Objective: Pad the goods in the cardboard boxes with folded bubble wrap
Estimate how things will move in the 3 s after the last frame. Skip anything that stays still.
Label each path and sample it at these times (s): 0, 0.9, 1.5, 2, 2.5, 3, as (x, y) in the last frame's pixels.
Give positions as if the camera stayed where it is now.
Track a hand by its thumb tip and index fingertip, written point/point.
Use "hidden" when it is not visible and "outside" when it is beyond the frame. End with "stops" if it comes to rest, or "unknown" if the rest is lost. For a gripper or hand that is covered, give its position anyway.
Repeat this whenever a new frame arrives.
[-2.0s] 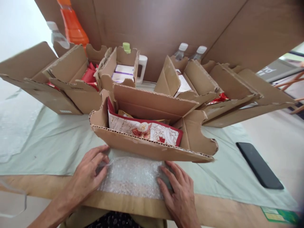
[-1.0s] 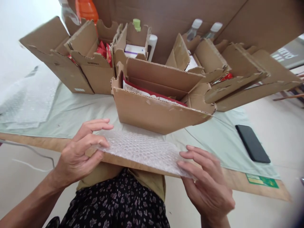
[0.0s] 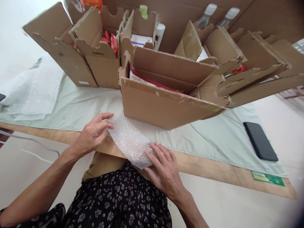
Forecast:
bubble wrap sheet: (130, 141) (104, 134) (102, 127) (103, 127) (106, 128) (107, 134)
left hand: (105, 127)/(113, 129) (86, 125)/(95, 115) (90, 140)/(96, 132) (96, 148)/(98, 139) (96, 137)/(99, 133) (97, 140)/(100, 133)
right hand: (149, 164)/(145, 152) (110, 152)/(105, 151) (114, 140)/(109, 130) (113, 144)/(105, 143) (114, 144)/(110, 139) (115, 140)/(111, 137)

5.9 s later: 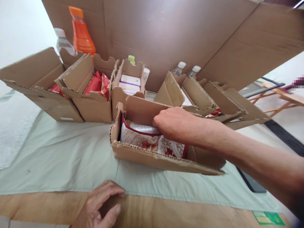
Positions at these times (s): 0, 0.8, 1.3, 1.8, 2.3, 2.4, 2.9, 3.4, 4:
bubble wrap sheet: (144, 129) (134, 133) stops
cardboard box with red-and-white snack bag: (164, 141) (164, 141) (186, 164) (136, 172) (145, 142) (143, 142) (147, 137) (153, 124) (155, 103)
left hand: (117, 201)/(125, 195) (103, 177)/(100, 155) (149, 202)/(137, 159) (106, 227)/(87, 190) (142, 225)/(126, 189) (143, 224)/(130, 190) (156, 226)/(154, 190) (165, 197)/(166, 166) (170, 150)/(166, 125)
right hand: (154, 125)/(158, 128) (258, 161)/(246, 151) (204, 207)/(200, 184) (191, 204)/(169, 166) (190, 132)/(174, 117) (188, 129)/(174, 114) (183, 127)/(170, 114) (177, 128)/(163, 125) (178, 129)/(166, 127)

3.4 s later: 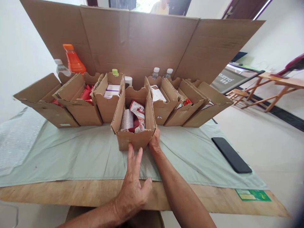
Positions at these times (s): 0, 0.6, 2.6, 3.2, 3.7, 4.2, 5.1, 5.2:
cardboard box with red-and-white snack bag: (134, 119) (138, 104) (137, 88) stops
cardboard box with white-and-purple packs: (109, 97) (109, 97) (138, 139) (139, 130) (139, 124) stops
bubble wrap sheet: hidden hidden hidden (5, 137) (3, 133) outside (126, 167) (131, 167)
left hand: (145, 176)/(141, 148) (151, 139)/(146, 120) (92, 151)/(97, 135) (62, 149)/(61, 140) (11, 151)/(18, 150) (39, 163)/(42, 165) (119, 176)/(127, 167) (121, 173)/(128, 165)
right hand: (153, 120)/(144, 120) (158, 121)/(150, 122) (150, 161)/(159, 153) unknown

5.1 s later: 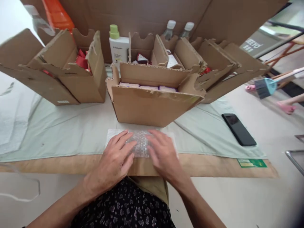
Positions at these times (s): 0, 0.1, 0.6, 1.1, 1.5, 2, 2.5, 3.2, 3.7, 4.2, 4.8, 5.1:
cardboard box with white-and-purple packs: (152, 96) (152, 96) (152, 96) (152, 96) (152, 96) (152, 96) (152, 96) (152, 96) (152, 96) (152, 96) (152, 100) (144, 124)
bubble wrap sheet: (140, 143) (142, 143) (148, 146) (142, 145) (141, 147) (141, 157) (138, 161) (160, 76) (149, 91) (148, 91) (115, 53) (115, 53)
left hand: (130, 151)/(138, 143) (132, 149)/(138, 141) (128, 148)/(132, 141) (113, 136)/(113, 127) (114, 137)/(111, 128) (108, 152)/(114, 150) (104, 162)/(110, 164) (111, 65)/(125, 71) (120, 87)/(119, 89) (128, 74)/(128, 73) (127, 100)/(118, 82) (107, 142)/(91, 117)
right hand: (152, 143)/(147, 134) (143, 145)/(139, 135) (172, 150)/(167, 143) (176, 143)/(174, 135) (169, 143)/(170, 137) (171, 159)/(163, 157) (169, 166)/(160, 160) (211, 66)/(200, 70) (171, 88)/(179, 95) (188, 82)/(185, 80) (183, 106)/(181, 93) (174, 137)/(183, 112)

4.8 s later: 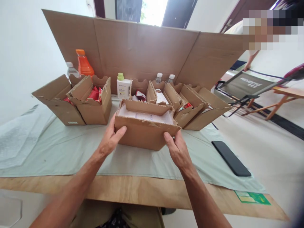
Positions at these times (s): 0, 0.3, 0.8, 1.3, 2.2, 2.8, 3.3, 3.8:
cardboard box with white-and-purple packs: (145, 125) (136, 145) (142, 144) (101, 130) (111, 117) (119, 100) (115, 93) (115, 93)
cardboard box with red snack packets: (93, 101) (93, 101) (93, 101) (93, 101) (93, 101) (93, 101) (93, 101) (80, 105)
left hand: (125, 125)/(119, 111) (105, 158)/(95, 137) (116, 172)/(96, 146) (106, 174)/(79, 153) (124, 161)/(110, 139) (128, 131)/(122, 113) (89, 135)/(83, 125) (57, 131)/(58, 125)
right hand: (166, 132)/(167, 122) (159, 157)/(167, 136) (168, 150)/(173, 134) (127, 114)/(131, 104) (126, 130)/(123, 126) (128, 132)/(126, 129) (107, 119)/(106, 109) (88, 113)/(86, 114)

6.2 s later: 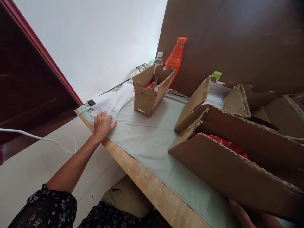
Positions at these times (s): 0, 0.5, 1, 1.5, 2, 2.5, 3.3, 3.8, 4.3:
bubble wrap sheet: (116, 103) (119, 101) (145, 146) (177, 187) (215, 219) (204, 208) (199, 207) (196, 205) outside
left hand: (114, 122)/(114, 120) (114, 107)/(116, 108) (159, 157)/(157, 150) outside/(218, 211) (173, 181)/(174, 175) (181, 165)/(178, 144) (172, 197)/(177, 186) (160, 162)/(157, 159) outside

